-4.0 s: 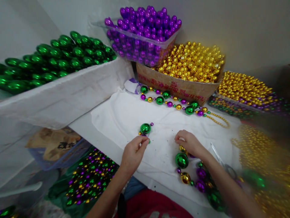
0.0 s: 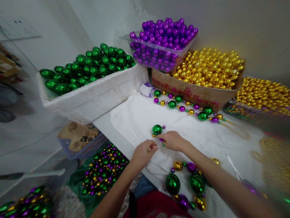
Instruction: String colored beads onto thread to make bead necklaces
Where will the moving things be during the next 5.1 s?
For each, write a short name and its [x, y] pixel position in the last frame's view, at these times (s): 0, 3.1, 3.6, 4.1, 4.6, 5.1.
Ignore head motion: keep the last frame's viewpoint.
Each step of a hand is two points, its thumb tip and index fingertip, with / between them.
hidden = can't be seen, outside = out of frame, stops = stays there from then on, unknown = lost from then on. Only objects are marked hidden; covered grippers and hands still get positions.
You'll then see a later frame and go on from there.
long thin beading needle: hidden hidden [163, 162] [186, 157] [205, 152] [210, 151]
medium purple bead: [162, 140] [210, 145] stops

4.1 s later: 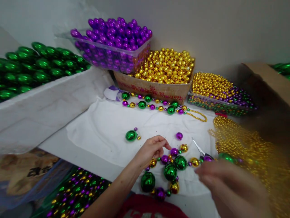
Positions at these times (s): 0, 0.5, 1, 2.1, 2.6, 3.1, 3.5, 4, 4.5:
long thin beading needle: [149, 155] [167, 144] [170, 142] [170, 143] [169, 143] stops
left hand: [166, 140]/[166, 144] [169, 144]/[173, 145] [170, 146]/[173, 148] [169, 146]/[172, 146] [169, 147]/[172, 147] [169, 147]/[172, 148] [169, 147]/[171, 147] [168, 147]/[171, 147] [167, 148]/[170, 150]
right hand: [191, 174]/[185, 169] [175, 144]/[174, 147] [174, 144]/[173, 149] [174, 144]/[172, 149] stops

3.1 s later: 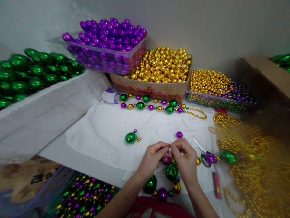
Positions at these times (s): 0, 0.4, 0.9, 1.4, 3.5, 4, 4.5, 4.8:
long thin beading needle: [169, 145] [170, 145] [169, 145] [168, 146] [165, 167] [143, 158] [143, 165] [136, 170]
left hand: [169, 148]/[172, 149] [169, 149]/[172, 148] [168, 149]/[171, 148] [168, 149]/[171, 151] [164, 160]/[166, 167] [179, 177]/[178, 177] [173, 173]/[173, 179] [170, 173]/[170, 179]

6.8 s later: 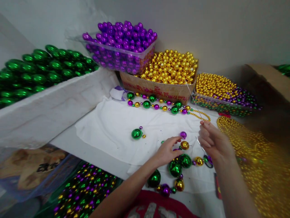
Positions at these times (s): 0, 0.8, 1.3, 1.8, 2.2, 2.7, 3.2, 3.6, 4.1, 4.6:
long thin beading needle: [195, 103] hidden hidden hidden [191, 139] [175, 143] [174, 145] [175, 143] [166, 129] [190, 129]
small purple bead: [141, 127] [141, 127] [141, 127] [145, 124] [149, 121] [158, 126] [158, 127] [172, 137] [179, 144] [188, 152]
left hand: [183, 153]/[183, 138] [185, 152]/[185, 145] [180, 149]/[179, 142] [151, 128]/[152, 128] [151, 124]/[152, 124] [157, 127]/[159, 126] [157, 128]/[159, 127] [171, 136]/[171, 136] [179, 136]/[181, 138] [144, 133]/[143, 127]
right hand: [206, 124]/[204, 124] [216, 126]/[219, 124] [215, 128]/[218, 127] [216, 142]/[216, 140] [195, 147]/[193, 146] [188, 157]/[186, 157] [187, 158]/[185, 158] [179, 147]/[179, 147] [181, 143]/[179, 145] [199, 142]/[198, 143]

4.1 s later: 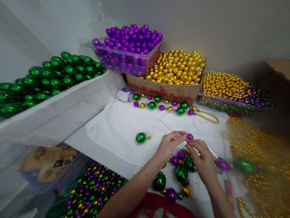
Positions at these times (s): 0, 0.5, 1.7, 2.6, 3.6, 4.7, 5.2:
long thin beading needle: [172, 130] [197, 131] [175, 150] [173, 152] [172, 125] [207, 143] [183, 139]
large green bead: [141, 138] [142, 137] [153, 130] [158, 132] [182, 141] [204, 154] [204, 154]
small purple bead: [186, 147] [195, 156] [195, 156] [195, 156] hidden hidden hidden
small gold bead: [149, 137] [149, 137] [149, 137] [149, 137] [149, 137] [150, 137] [168, 131]
left hand: [185, 138]/[188, 140] [149, 134]/[148, 128] [149, 128]/[157, 127] [153, 130]/[160, 130] [178, 129]/[185, 132] [150, 140]/[152, 136] [168, 132]/[169, 130]
right hand: [188, 146]/[185, 148] [207, 145]/[206, 146] [192, 172]/[187, 166] [184, 168]/[179, 164] [188, 152]/[191, 135] [218, 143]/[216, 144] [198, 159]/[193, 154]

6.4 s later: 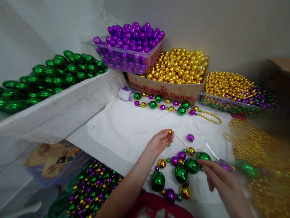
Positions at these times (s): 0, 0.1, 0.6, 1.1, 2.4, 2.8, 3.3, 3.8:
long thin beading needle: [185, 146] [186, 147] [184, 147] [182, 142] [189, 145] [189, 146] [187, 144] [192, 145]
medium purple bead: [190, 138] [190, 138] [190, 138] [190, 138] [174, 128] [174, 128] [177, 130] [187, 137]
small gold bead: [170, 131] [170, 132] [169, 132] [185, 142] [200, 158] [200, 158] [196, 155] hidden
left hand: [168, 133]/[171, 131] [169, 133]/[171, 131] [169, 133]/[170, 132] [182, 143]/[184, 141] [172, 125]/[177, 126] [172, 125]/[178, 127] [175, 127]/[181, 127] [178, 129]/[183, 125]
right hand: [204, 167]/[198, 162] [205, 167]/[199, 163] [202, 167]/[197, 163] [194, 160]/[190, 161] [202, 163]/[198, 165] [201, 162]/[197, 164] [198, 161]/[195, 163] [194, 150]/[193, 152]

